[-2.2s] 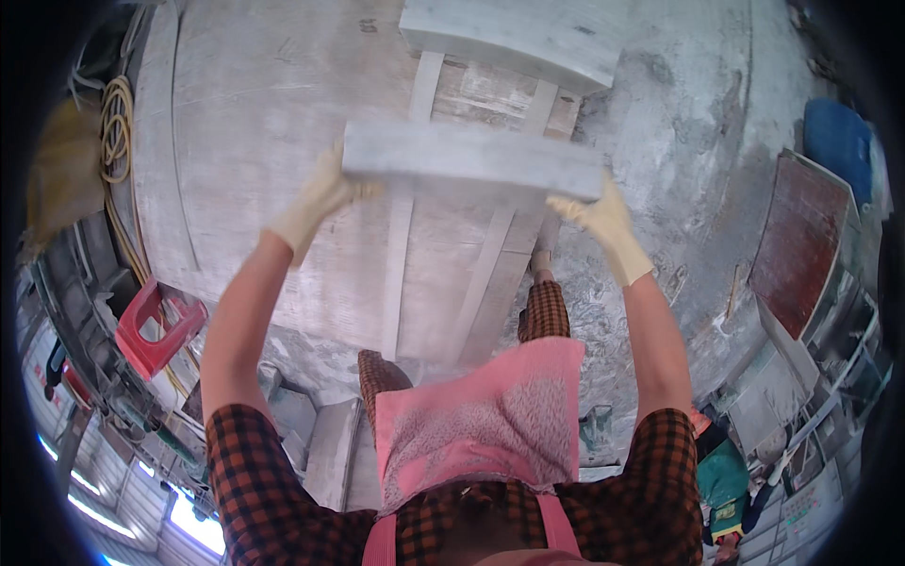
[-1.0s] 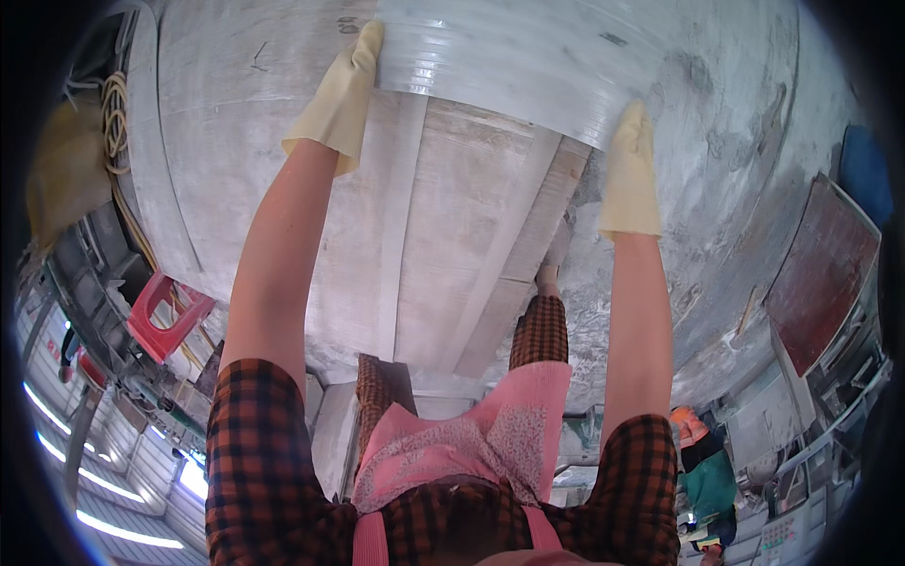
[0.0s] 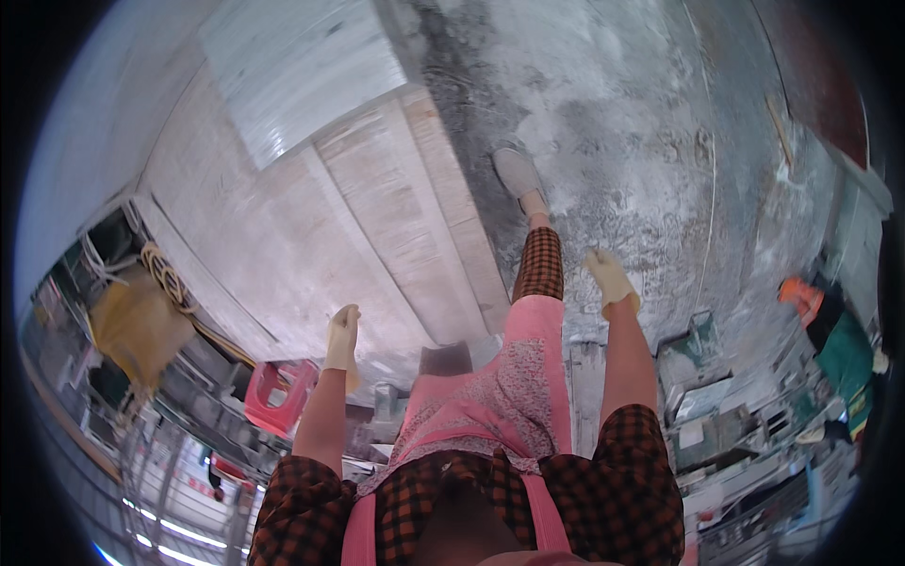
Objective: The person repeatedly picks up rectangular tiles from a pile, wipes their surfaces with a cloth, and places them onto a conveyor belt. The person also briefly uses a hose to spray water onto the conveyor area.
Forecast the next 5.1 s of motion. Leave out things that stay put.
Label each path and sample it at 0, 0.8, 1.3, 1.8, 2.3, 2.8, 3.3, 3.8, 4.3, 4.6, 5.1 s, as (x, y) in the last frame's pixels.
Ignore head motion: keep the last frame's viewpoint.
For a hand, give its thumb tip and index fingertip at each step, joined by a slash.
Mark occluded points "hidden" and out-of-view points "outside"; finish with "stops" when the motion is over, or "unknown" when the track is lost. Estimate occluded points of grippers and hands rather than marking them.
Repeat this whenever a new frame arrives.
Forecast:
left hand: (354, 311)/(355, 308) (429, 412)/(436, 411) (450, 414)/(455, 411) (455, 425)/(458, 423) (451, 420)/(455, 416) (491, 442)/(499, 438) (411, 477)/(410, 471) (504, 470)/(510, 463) (458, 521)/(457, 514) (464, 527)/(469, 526) (474, 518)/(482, 519)
right hand: (589, 255)/(588, 260) (431, 261)/(449, 257) (292, 156)/(265, 123) (287, 138)/(267, 129) (265, 186)/(257, 156) (398, 267)/(414, 239) (308, 486)/(313, 474) (310, 420)/(306, 408) (324, 466)/(323, 461) (352, 502)/(351, 494) (410, 532)/(409, 525)

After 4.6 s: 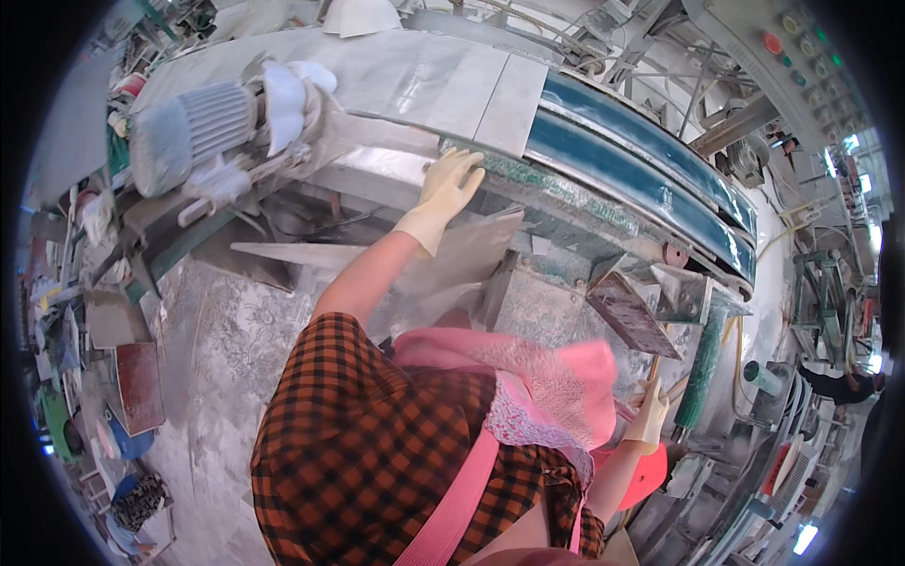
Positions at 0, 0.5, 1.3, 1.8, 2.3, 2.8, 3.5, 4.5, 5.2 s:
bunch of pale rectangular marble tiles: (512, 106) (512, 106) (533, 105) (556, 101) (704, 215) (702, 254) (679, 221) (698, 342) (677, 290)
left hand: (482, 171)/(478, 159) (507, 129)/(500, 111) (504, 123)/(503, 111) (496, 117)/(490, 104) (478, 121)/(477, 112) (497, 129)/(499, 121) (493, 128)/(493, 118) (733, 267)/(722, 271) (673, 227)/(672, 234)
right hand: (658, 378)/(640, 384) (660, 212)/(645, 227) (542, 93)/(542, 104) (560, 84)/(557, 94) (701, 202)/(689, 195) (695, 240)/(690, 234) (668, 211)/(656, 204) (683, 361)/(687, 348) (683, 299)/(678, 282)

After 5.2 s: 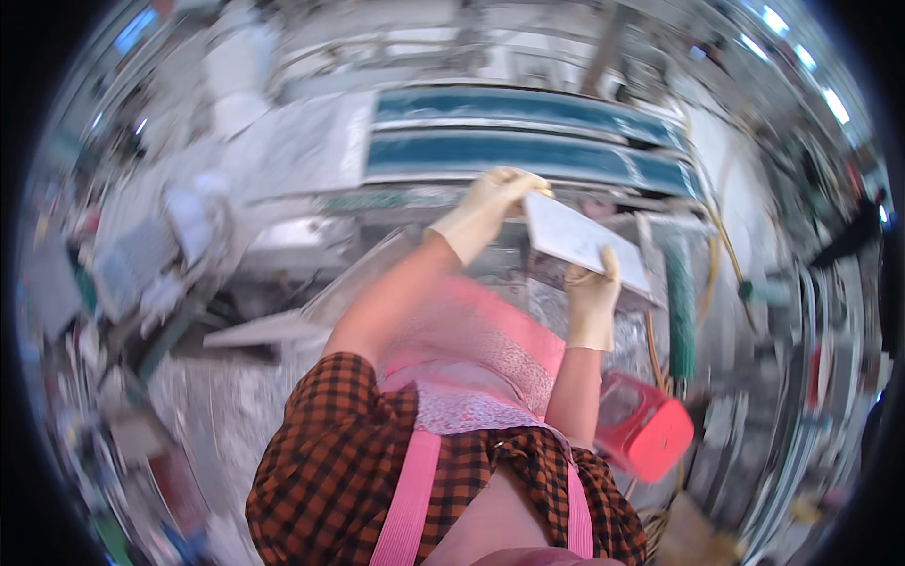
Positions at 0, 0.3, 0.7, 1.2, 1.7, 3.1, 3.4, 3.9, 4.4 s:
bunch of pale rectangular marble tiles: (583, 243) (531, 187) (444, 124) (445, 127) (400, 118) stops
pale rectangular marble tile: (353, 139) (353, 139) (363, 132) (367, 126) (380, 124) hidden hidden hidden hidden
pale rectangular marble tile: hidden hidden hidden hidden hidden (345, 139) (342, 141) (391, 128) hidden
left hand: (536, 180)/(544, 188) (451, 181)/(455, 179) (391, 139)/(358, 117) (376, 142)/(365, 115) (380, 108)/(385, 109) (360, 139)/(336, 116) (351, 131)/(338, 118) (373, 107)/(376, 110) (321, 146)/(301, 137)
right hand: (603, 249)/(594, 234) (531, 181)/(532, 173) (445, 132)/(459, 120) (448, 134)/(461, 123) (405, 117)/(415, 109) (412, 130)/(418, 105) (413, 129)/(419, 106) (401, 119)/(421, 99) (409, 126)/(424, 105)

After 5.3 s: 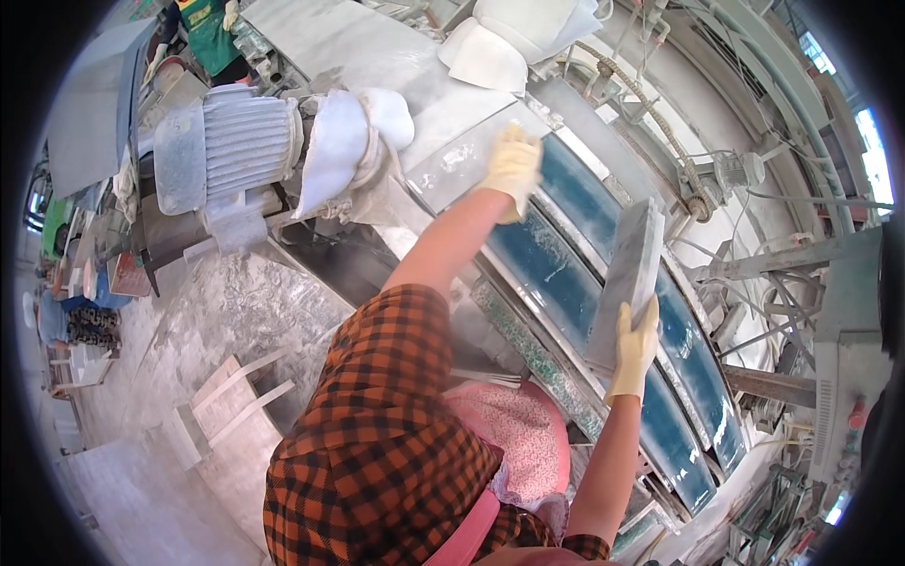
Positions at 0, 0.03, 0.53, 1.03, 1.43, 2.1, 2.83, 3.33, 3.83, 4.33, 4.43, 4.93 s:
bunch of pale rectangular marble tiles: (629, 280) (630, 280) (632, 282) (632, 283) (628, 290) (622, 314) (612, 323) (621, 324) (632, 320) (612, 348) stops
pale rectangular marble tile: (474, 153) (474, 154) (475, 144) (599, 285) hidden hidden hidden hidden hidden hidden hidden hidden
left hand: (539, 172)/(537, 143) (528, 169)/(524, 137) (508, 147)/(499, 137) (614, 259)/(607, 260) (623, 238)/(656, 233) (625, 283)/(638, 273) (616, 296)/(623, 289) (620, 298)/(624, 293) (616, 299)/(628, 287) (582, 332)/(595, 310) (579, 341)/(592, 316) (577, 324)/(587, 275)
right hand: (624, 304)/(659, 292) (624, 304)/(658, 293) (625, 309)/(657, 297) (618, 302)/(658, 297) (608, 317)/(653, 302) (613, 373)/(648, 327) (607, 386)/(641, 340) (615, 377)/(647, 335) (627, 362)/(658, 328) (617, 380)/(642, 342) (616, 384)/(639, 344) (665, 405)/(671, 392)

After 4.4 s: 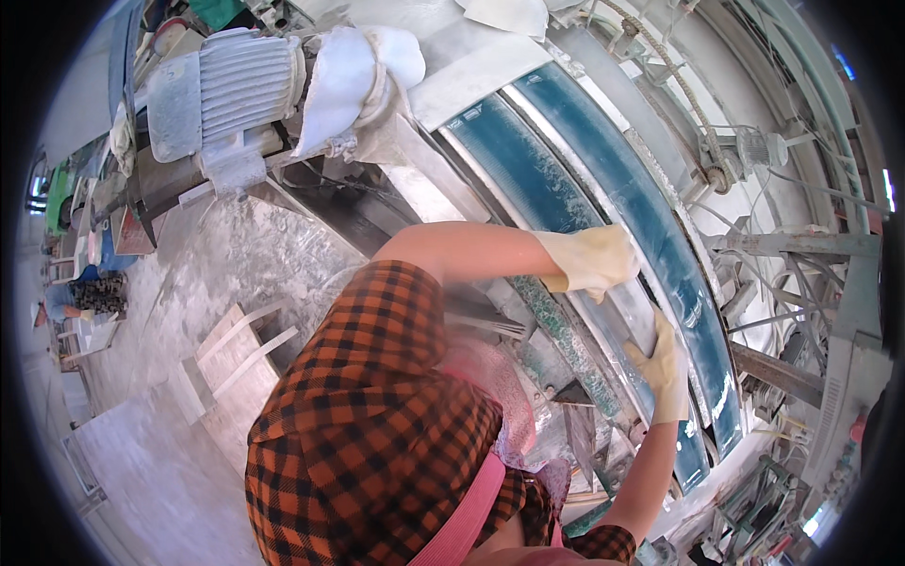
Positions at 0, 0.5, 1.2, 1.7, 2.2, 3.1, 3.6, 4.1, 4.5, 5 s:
bunch of pale rectangular marble tiles: (626, 314) (627, 311) (602, 291) (615, 312) (399, 481) (228, 428) (231, 397) (234, 382) stops
left hand: (595, 296)/(611, 270) (596, 276)/(607, 225) (551, 257)/(572, 222) (576, 270)/(604, 240) (432, 474)/(453, 479) (241, 462)/(248, 460) (232, 427)/(242, 426) (242, 408)/(247, 411) (232, 414)/(235, 419) (243, 429)/(250, 425)
right hand: (629, 347)/(656, 307) (677, 376)/(683, 363) (625, 361)/(665, 346) (615, 393)/(641, 384) (340, 508)/(348, 492) (191, 415)/(197, 405) (205, 386)/(210, 377) (214, 361)/(212, 357) (211, 364)/(203, 363) (188, 363)/(193, 357)

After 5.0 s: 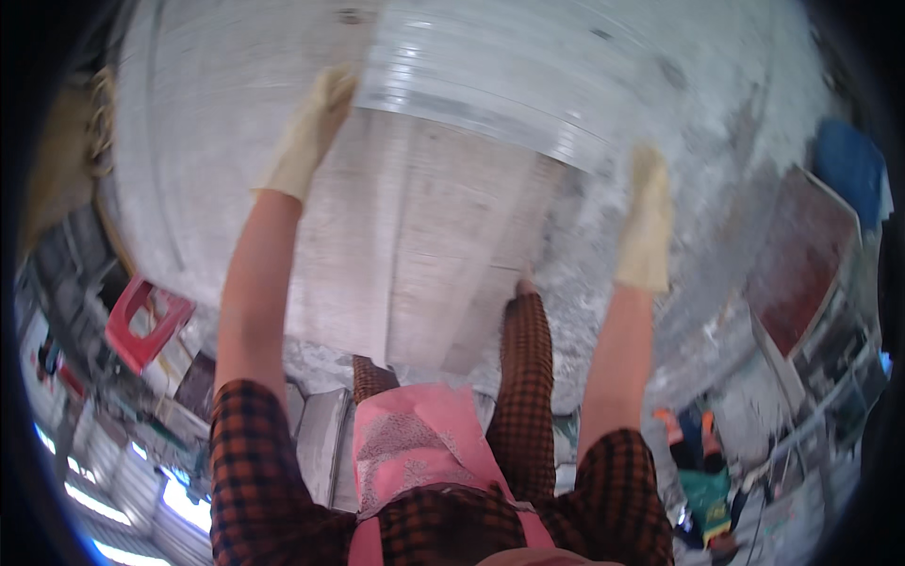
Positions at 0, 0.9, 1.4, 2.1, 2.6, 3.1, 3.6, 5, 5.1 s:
bunch of pale rectangular marble tiles: (478, 113) (498, 104) (496, 107) (509, 98) stops
left hand: (331, 72)/(344, 70) (375, 102)/(367, 87) (409, 91)/(392, 72) (325, 453)/(325, 451) (221, 464)/(231, 463) (400, 479)/(406, 471) (322, 510)/(327, 501) (318, 331)/(311, 314) (325, 330)/(319, 315)
right hand: (652, 159)/(645, 143) (581, 160)/(625, 129) (624, 124)/(614, 125) (632, 342)/(642, 346) (136, 397)/(160, 394) (175, 319)/(175, 308) (175, 436)/(174, 424) (317, 557)/(321, 549) outside/(331, 560)

